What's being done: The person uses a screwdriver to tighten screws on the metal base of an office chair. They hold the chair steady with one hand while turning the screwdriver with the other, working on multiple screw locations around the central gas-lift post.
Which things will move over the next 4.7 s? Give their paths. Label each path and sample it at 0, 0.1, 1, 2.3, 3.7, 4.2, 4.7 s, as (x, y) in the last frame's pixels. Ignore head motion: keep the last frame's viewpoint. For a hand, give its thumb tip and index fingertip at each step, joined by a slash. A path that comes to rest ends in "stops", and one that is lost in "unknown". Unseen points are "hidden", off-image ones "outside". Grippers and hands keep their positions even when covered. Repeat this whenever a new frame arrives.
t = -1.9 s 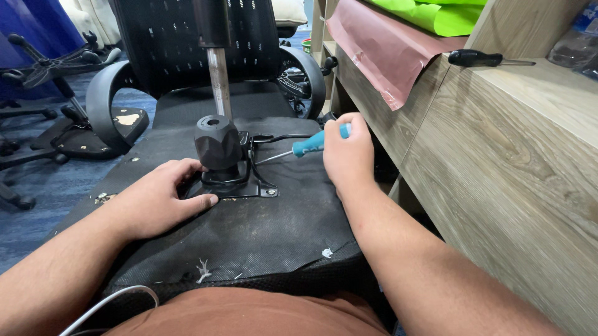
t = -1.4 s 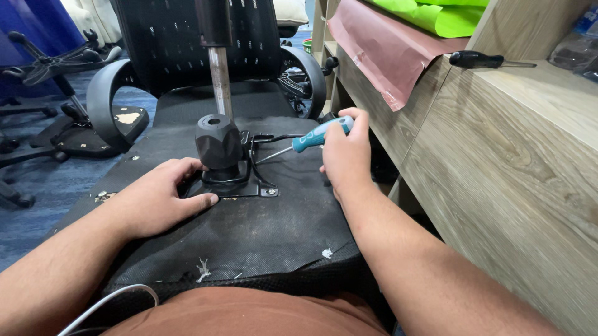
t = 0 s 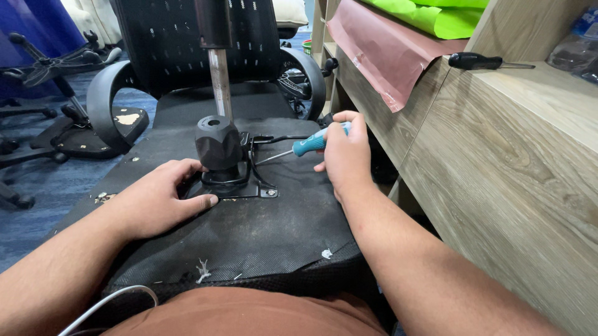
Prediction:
right hand: (330, 128)/(333, 117) (333, 124)/(335, 131) (331, 125)/(333, 127) (330, 129)/(337, 116) (326, 131)/(337, 125) (330, 125)/(332, 137) (325, 124)/(330, 130)

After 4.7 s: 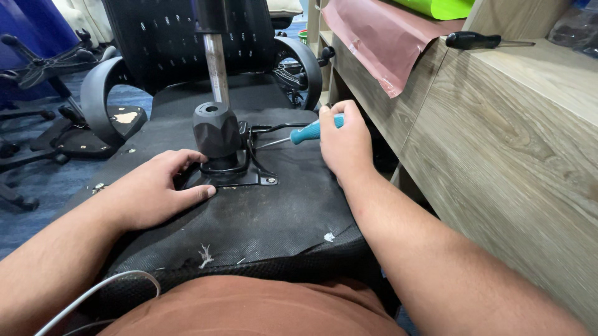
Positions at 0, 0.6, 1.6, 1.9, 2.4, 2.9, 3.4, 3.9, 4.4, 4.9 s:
teal-handled screwdriver: (301, 134) (298, 126) (298, 130) (298, 128) (299, 133) (297, 132) (297, 131) (291, 126) (303, 127) (305, 133)
right hand: (322, 106)/(328, 113) (319, 112)/(326, 98) (322, 115)/(330, 116) (321, 118)/(325, 106) (323, 116)/(330, 120) (316, 110)/(326, 117) (320, 98)/(325, 106) (308, 106)/(317, 111) (329, 92)/(341, 96) (324, 93)/(343, 103)

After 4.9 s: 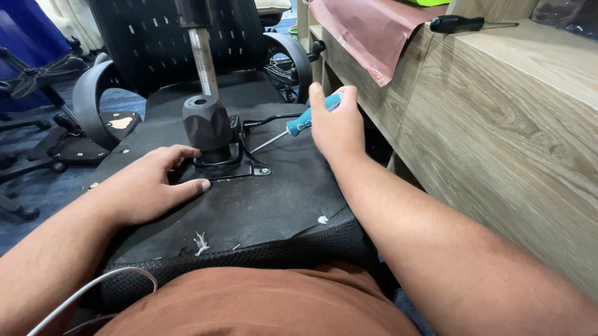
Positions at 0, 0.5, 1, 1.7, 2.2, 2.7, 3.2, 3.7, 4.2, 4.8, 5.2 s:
teal-handled screwdriver: (297, 125) (296, 123) (296, 122) (296, 122) (289, 90) (244, 119) (216, 134) (226, 128) (266, 121) (256, 125) (250, 124)
left hand: (207, 185)/(195, 155) (208, 185)/(195, 154) (209, 186)/(196, 154) (207, 185)/(194, 154) (202, 183)/(194, 161) (201, 178)/(199, 165) (205, 177)/(209, 169) (203, 169)/(209, 161) (208, 182)/(213, 164) (211, 183)/(220, 161) (211, 184)/(220, 161)
right hand: (313, 84)/(333, 93) (311, 88)/(328, 86) (323, 100)/(328, 89) (314, 91)/(327, 93) (311, 54)/(326, 52) (243, 90)/(261, 75) (221, 121)/(238, 85) (238, 107)/(257, 83) (272, 90)/(292, 76) (254, 95)/(277, 77) (246, 101)/(271, 79)

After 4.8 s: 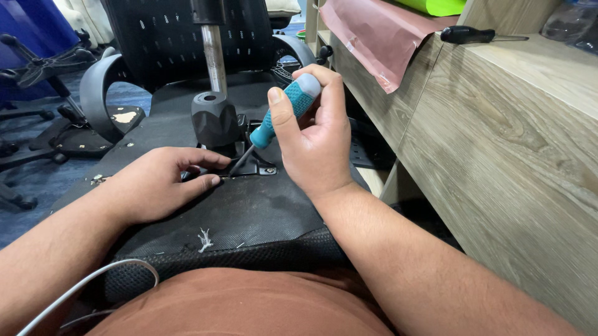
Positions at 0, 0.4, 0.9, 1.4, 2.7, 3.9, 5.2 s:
teal-handled screwdriver: (271, 126) (265, 125) (256, 123) (231, 144) (243, 137) (231, 139) (242, 136)
left hand: (221, 182)/(230, 160) (221, 182)/(230, 160) (219, 180)/(235, 142) (199, 166)/(210, 149) (202, 163)/(201, 155) (206, 166)/(201, 159) (208, 162)/(205, 158)
right hand: (271, 97)/(294, 80) (262, 102)/(288, 82) (249, 116)/(270, 87) (224, 140)/(238, 115) (253, 117)/(266, 103) (230, 144)/(238, 116) (252, 117)/(259, 106)

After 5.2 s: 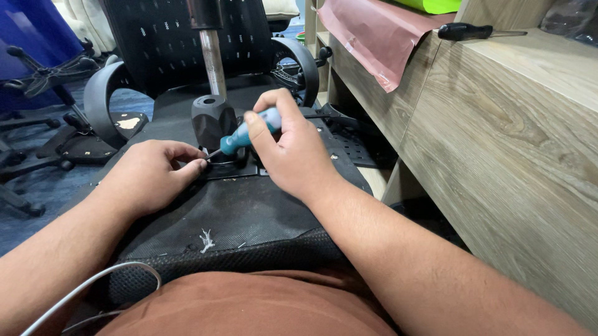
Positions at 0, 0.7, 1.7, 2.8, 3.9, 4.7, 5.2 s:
teal-handled screwdriver: (239, 138) (241, 141) (237, 141) (244, 143) (241, 144) (256, 124) (304, 122)
left hand: (207, 165)/(204, 161) (204, 167)/(202, 163) (206, 171)/(204, 163) (206, 172)/(204, 164) (205, 171)/(206, 163) (191, 172)/(191, 155) (149, 179)/(117, 161)
right hand: (249, 118)/(256, 108) (253, 126)/(262, 123) (244, 133)/(250, 94) (260, 125)/(266, 122) (251, 123)/(263, 124) (280, 94)/(294, 88) (332, 102)/(328, 120)

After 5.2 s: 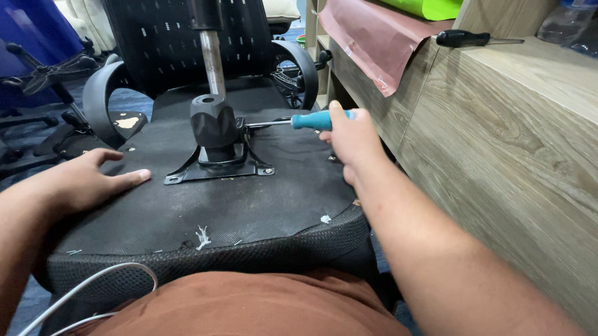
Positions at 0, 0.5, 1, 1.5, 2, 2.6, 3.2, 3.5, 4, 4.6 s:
teal-handled screwdriver: (304, 121) (308, 127) (309, 130) (299, 99) (299, 104) (300, 115) (298, 119) (295, 116) (298, 114) (283, 121)
left hand: (148, 177)/(115, 159) (138, 177)/(100, 170) (131, 184)/(97, 176) (136, 183)/(99, 175) (140, 184)/(135, 158) (152, 194)/(148, 180) (254, 184)/(266, 136) (262, 166)/(266, 119) (269, 176)/(272, 167) (271, 175)/(281, 147)
right hand: (332, 102)/(328, 119) (338, 114)/(332, 127) (340, 122)/(338, 132) (321, 72)/(323, 83) (321, 54)/(319, 81) (317, 74)/(319, 96) (319, 86)/(327, 98) (319, 85)/(328, 78) (316, 84)/(333, 68) (304, 79)/(310, 84)

